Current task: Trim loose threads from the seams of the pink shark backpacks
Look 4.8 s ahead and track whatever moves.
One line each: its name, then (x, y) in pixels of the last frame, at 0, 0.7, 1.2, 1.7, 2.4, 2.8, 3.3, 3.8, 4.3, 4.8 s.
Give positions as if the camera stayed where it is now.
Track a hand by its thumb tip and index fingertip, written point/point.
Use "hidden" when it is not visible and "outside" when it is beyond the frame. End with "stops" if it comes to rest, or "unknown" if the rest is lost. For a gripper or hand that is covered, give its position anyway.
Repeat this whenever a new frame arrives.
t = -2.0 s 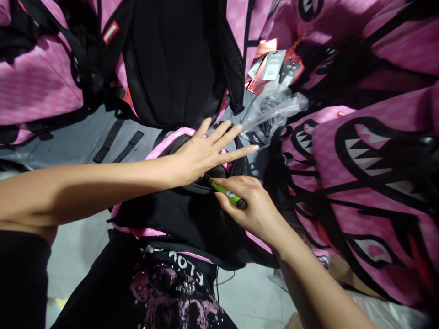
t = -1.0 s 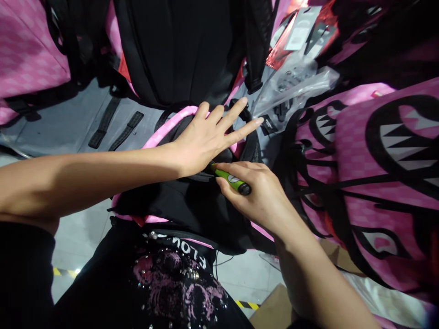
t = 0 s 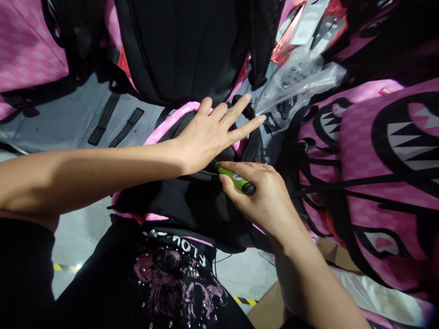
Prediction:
green thread trimming pen: (236, 179) (220, 179) (211, 175) (204, 171) (206, 171) (206, 168) (203, 165) (201, 165) hidden hidden
pink shark backpack: (195, 190) (200, 193) (205, 195) (201, 193) (195, 193) (194, 188) (192, 188) (193, 191) (189, 187) (189, 187)
left hand: (220, 150)/(262, 119) (188, 162)/(236, 102) (174, 146)/(226, 108) (176, 143)/(196, 83) (176, 144)/(193, 96) (175, 143)/(192, 96) (175, 142)/(191, 98) (175, 142)/(191, 97) stops
right hand: (223, 175)/(215, 168) (211, 177)/(204, 165) (202, 175)/(195, 163) (195, 170)/(188, 159) (193, 167)/(189, 157) (193, 164)/(189, 157) (195, 161)/(190, 156) (189, 162)/(184, 155) (285, 123)/(276, 117) (274, 114)/(270, 119)

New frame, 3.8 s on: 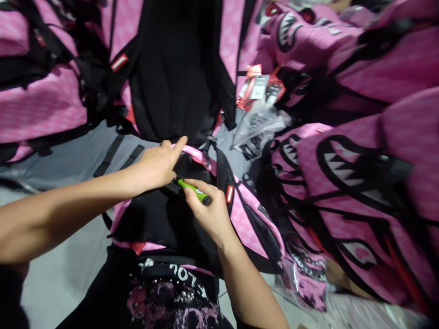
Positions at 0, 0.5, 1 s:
right hand: (184, 189)/(179, 183) (254, 154)/(248, 150) (247, 147)/(245, 150)

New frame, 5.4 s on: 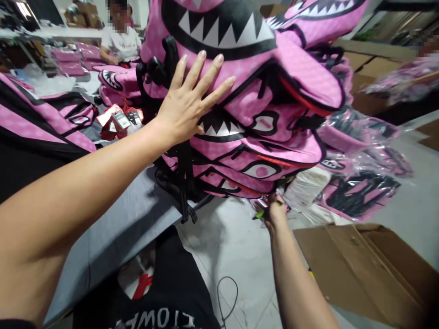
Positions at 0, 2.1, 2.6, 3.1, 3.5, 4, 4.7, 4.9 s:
green thread trimming pen: (261, 214) (170, 208) (117, 247) outside (102, 256) (114, 328) (129, 249) (119, 245)
pink shark backpack: (34, 133) (31, 178) (131, 256) outside (74, 272) (45, 303) (21, 320) (21, 318)
left hand: (203, 130)/(239, 80) outside outside unknown
right hand: (277, 183)/(275, 185) (146, 181)/(149, 180) unknown

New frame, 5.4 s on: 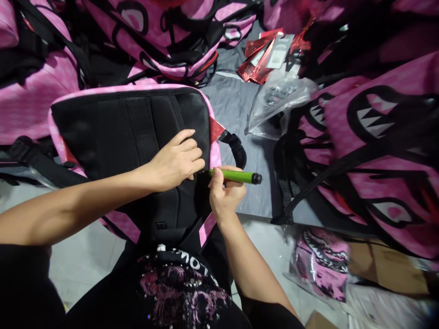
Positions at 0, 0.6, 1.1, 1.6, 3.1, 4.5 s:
green thread trimming pen: (235, 176) (237, 167) (236, 168) (257, 164) (287, 149) (223, 140)
pink shark backpack: (137, 160) (137, 154) (133, 154) (141, 168) (151, 168) (146, 167)
black and pink card: hidden hidden hidden hidden (244, 148) (200, 136)
left hand: (196, 169)/(192, 166) (198, 169)/(193, 166) (198, 170)/(192, 166) (197, 169)/(192, 167) (197, 167)/(193, 159) (188, 150)/(185, 140)
right hand: (214, 169)/(212, 173) (215, 163)/(212, 169) (214, 164)/(211, 171) (249, 154)/(239, 162) (253, 146)/(252, 151) (211, 141)/(208, 146)

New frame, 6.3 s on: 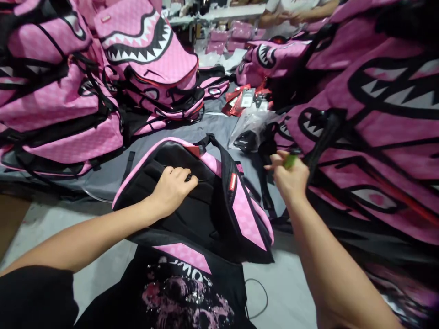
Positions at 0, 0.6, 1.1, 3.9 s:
green thread trimming pen: (290, 163) (239, 187) (204, 210) (267, 92)
pink shark backpack: (192, 203) (184, 194) (186, 203) hidden
left hand: (187, 182)/(194, 179) (192, 184)/(197, 180) (189, 167)/(205, 143) (221, 103)/(224, 104)
right hand: (265, 159)/(266, 159) (217, 178)/(219, 182) (192, 188)/(189, 176) (261, 88)/(263, 91)

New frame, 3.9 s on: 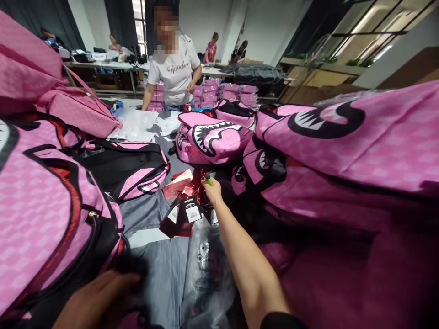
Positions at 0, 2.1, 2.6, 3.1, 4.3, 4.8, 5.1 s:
green thread trimming pen: (209, 181) (231, 211) (236, 214) hidden (209, 144) (202, 138) (194, 137)
bunch of red hang tags: (187, 201) (159, 236) (160, 235) (165, 228) (182, 202) stops
single dark red hang tag: hidden hidden hidden hidden (195, 134) (191, 138) (181, 133)
left hand: (135, 286)/(145, 275) (158, 227)/(161, 229) (159, 229)/(163, 231) (165, 217)/(170, 221) (171, 178)/(168, 171) (171, 243)/(164, 221) (171, 244)/(164, 222)
right hand: (202, 177)/(205, 178) (226, 210)/(231, 209) (235, 215)/(241, 215) unknown

